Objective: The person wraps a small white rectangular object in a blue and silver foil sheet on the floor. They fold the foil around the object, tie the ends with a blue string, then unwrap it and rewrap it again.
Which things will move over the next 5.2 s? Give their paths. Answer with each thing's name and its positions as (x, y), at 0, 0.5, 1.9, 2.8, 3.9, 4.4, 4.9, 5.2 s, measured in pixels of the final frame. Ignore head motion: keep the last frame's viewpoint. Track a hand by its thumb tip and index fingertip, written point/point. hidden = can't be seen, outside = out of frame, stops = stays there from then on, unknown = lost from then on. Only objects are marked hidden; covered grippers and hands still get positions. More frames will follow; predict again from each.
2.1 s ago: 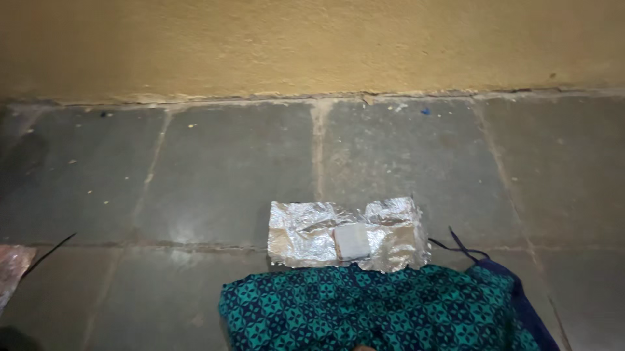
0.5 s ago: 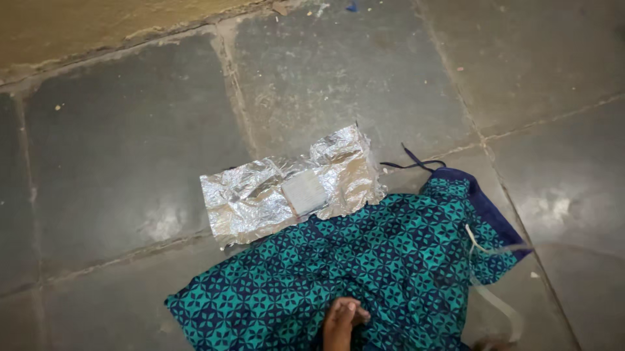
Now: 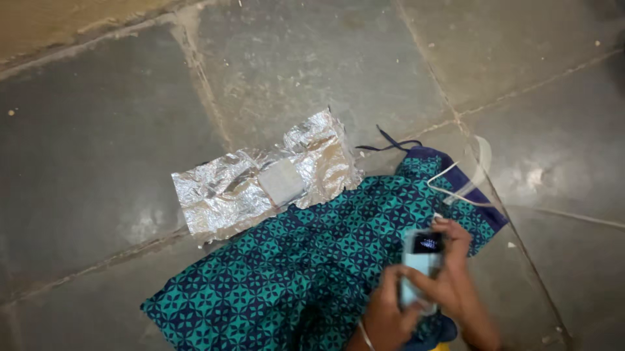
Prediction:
light blue power bank with white cable: (422, 268) (390, 252) (409, 265) (410, 258) (372, 252) (368, 267) (368, 268) (363, 257)
left hand: (419, 305)/(409, 274) (382, 271)/(376, 252) (420, 305)/(428, 298) (401, 304)/(383, 272) (344, 273)/(357, 280) (345, 264)/(359, 268) stops
right hand: (410, 271)/(444, 229) (391, 254)/(397, 229) (428, 263)/(390, 234) (457, 225)/(388, 214) (383, 268)/(387, 230) (373, 278)/(387, 263) (375, 280)/(389, 267) (371, 268)/(382, 252)

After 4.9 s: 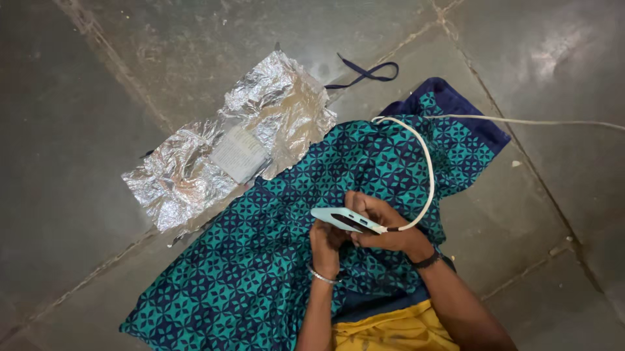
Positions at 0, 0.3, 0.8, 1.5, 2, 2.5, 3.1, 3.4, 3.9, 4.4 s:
light blue power bank with white cable: (347, 221) (341, 210) (398, 170) (446, 126) (443, 128) (436, 140) stops
blue and silver foil sheet: (229, 148) (229, 148) (229, 148) (229, 148) (229, 148) (229, 148) (217, 162) (216, 172) (201, 165) (177, 190)
small white rectangular object: (239, 153) (239, 153) (239, 153) (239, 153) (239, 153) (239, 153) (235, 158) (240, 166) (204, 160) (219, 172)
left hand: (326, 220)/(339, 217) (326, 222)/(340, 214) (342, 218)/(347, 217) (348, 214)/(353, 213) (309, 234)/(298, 217) (233, 196)/(206, 181) (257, 191)/(221, 158) (255, 192)/(227, 168) (235, 173)/(181, 163) (241, 182)/(196, 171)
right hand: (351, 238)/(365, 222) (347, 224)/(356, 206) (412, 169)/(419, 150) (448, 126)/(451, 115) (450, 130)/(454, 125) (326, 168)/(321, 154) (306, 135)/(301, 120) (304, 143)/(296, 129) (299, 139)/(288, 110) (297, 180)/(287, 176)

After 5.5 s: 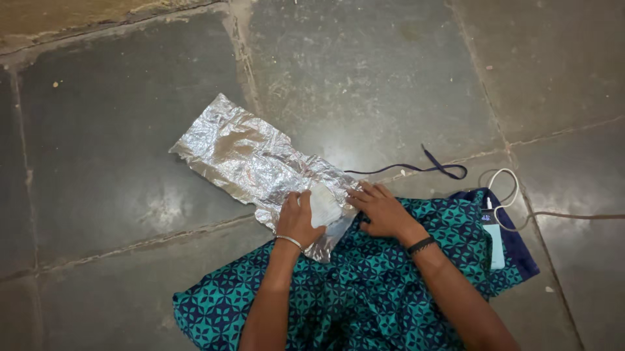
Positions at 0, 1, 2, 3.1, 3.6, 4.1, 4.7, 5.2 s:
blue and silver foil sheet: (269, 174) (302, 131) (318, 133) (321, 133) (338, 140) (329, 138) (330, 137) (322, 138)
small white rectangular object: (321, 205) (331, 204) (325, 202) (330, 203) (333, 214) (333, 209) stops
left hand: (323, 227)/(308, 191) (334, 229)/(321, 195) (322, 224)/(320, 193) (322, 232)/(328, 200) (327, 239)/(333, 206) (331, 234)/(314, 191) (330, 238)/(322, 195) (327, 231)/(323, 198)
right hand: (364, 227)/(346, 198) (356, 231)/(338, 188) (349, 219)/(347, 212) (351, 222)/(346, 215) (354, 231)/(352, 228) (356, 228)/(354, 222) (358, 225)/(357, 221) (357, 224)/(358, 212)

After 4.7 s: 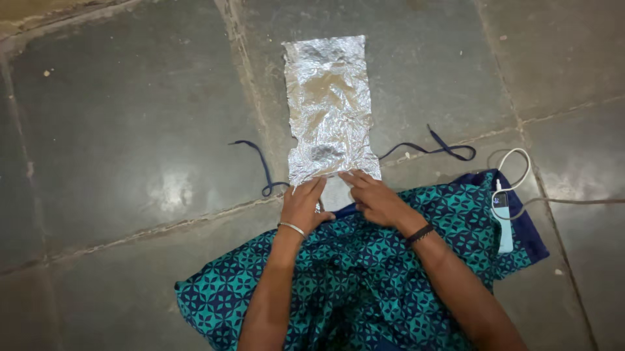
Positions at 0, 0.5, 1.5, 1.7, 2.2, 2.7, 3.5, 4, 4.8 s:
blue and silver foil sheet: (331, 117) (323, 118) (325, 121) (324, 123) (318, 125) (314, 126) (319, 129) (319, 130) (333, 128)
left hand: (333, 220)/(324, 178) (329, 214)/(325, 180) (336, 226)/(328, 179) (336, 223)/(326, 180) (336, 219)/(320, 182) (334, 209)/(317, 181) (338, 210)/(317, 176) (333, 210)/(332, 188) (333, 204)/(327, 176)
right hand: (361, 207)/(360, 203) (360, 206)/(361, 194) (349, 219)/(342, 198) (351, 219)/(338, 193) (353, 217)/(342, 202) (351, 219)/(338, 198) (349, 209)/(342, 192) (350, 205)/(341, 186) (345, 195)/(343, 170)

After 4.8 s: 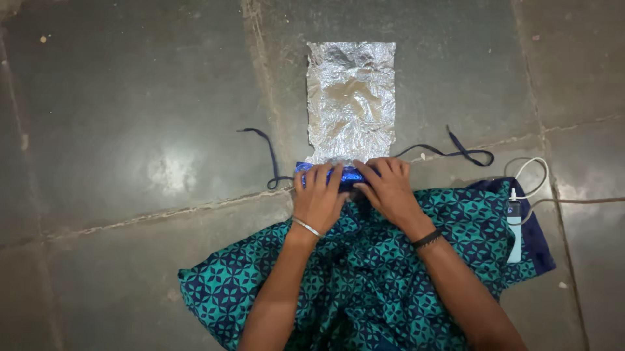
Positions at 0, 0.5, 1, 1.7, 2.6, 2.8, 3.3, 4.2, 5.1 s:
blue and silver foil sheet: (352, 117) (327, 129) (324, 152) (332, 141) (326, 142) (329, 142) (337, 147) (343, 163) (347, 167)
left hand: (343, 195)/(340, 166) (339, 191)/(327, 167) (340, 196)/(327, 182) (331, 212)/(334, 172) (336, 205)/(322, 173) (331, 205)/(322, 175) (327, 196)/(312, 167) (332, 206)/(332, 167) (338, 217)/(332, 173)
right hand: (356, 187)/(357, 161) (357, 198)/(351, 166) (359, 200)/(342, 177) (360, 214)/(343, 171) (360, 188)/(356, 164) (356, 190)/(354, 166) (352, 184)/(357, 159) (354, 178)/(360, 160) (354, 210)/(345, 177)

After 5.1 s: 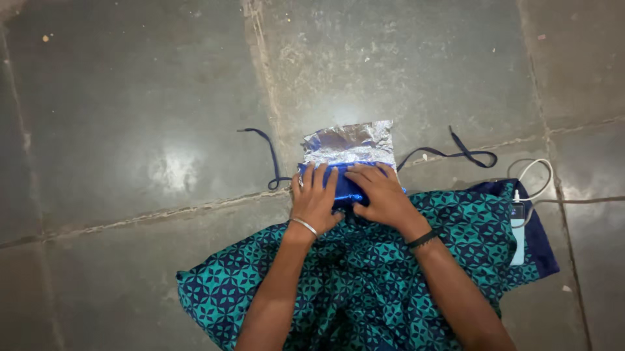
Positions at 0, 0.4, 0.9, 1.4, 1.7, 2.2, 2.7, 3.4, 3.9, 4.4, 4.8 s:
blue and silver foil sheet: (349, 164) (348, 177) (345, 184) (342, 190) (342, 189) (343, 187) (344, 188) (344, 165) (346, 169) (343, 158) (343, 145)
left hand: (339, 214)/(333, 170) (339, 206)/(333, 181) (343, 221)/(325, 185) (336, 209)/(324, 186) (339, 208)/(322, 182) (345, 197)/(330, 169) (334, 183)/(330, 181) (340, 188)/(334, 176) (340, 196)/(337, 173) (338, 199)/(324, 167) (329, 194)/(326, 170)
right hand: (355, 207)/(347, 174) (357, 203)/(353, 175) (357, 210)/(358, 189) (354, 207)/(357, 186) (354, 201)/(355, 172) (355, 201)/(353, 163) (351, 195)/(350, 174) (364, 186)/(368, 163) (354, 195)/(357, 157) (355, 202)/(355, 160) (361, 190)/(362, 164)

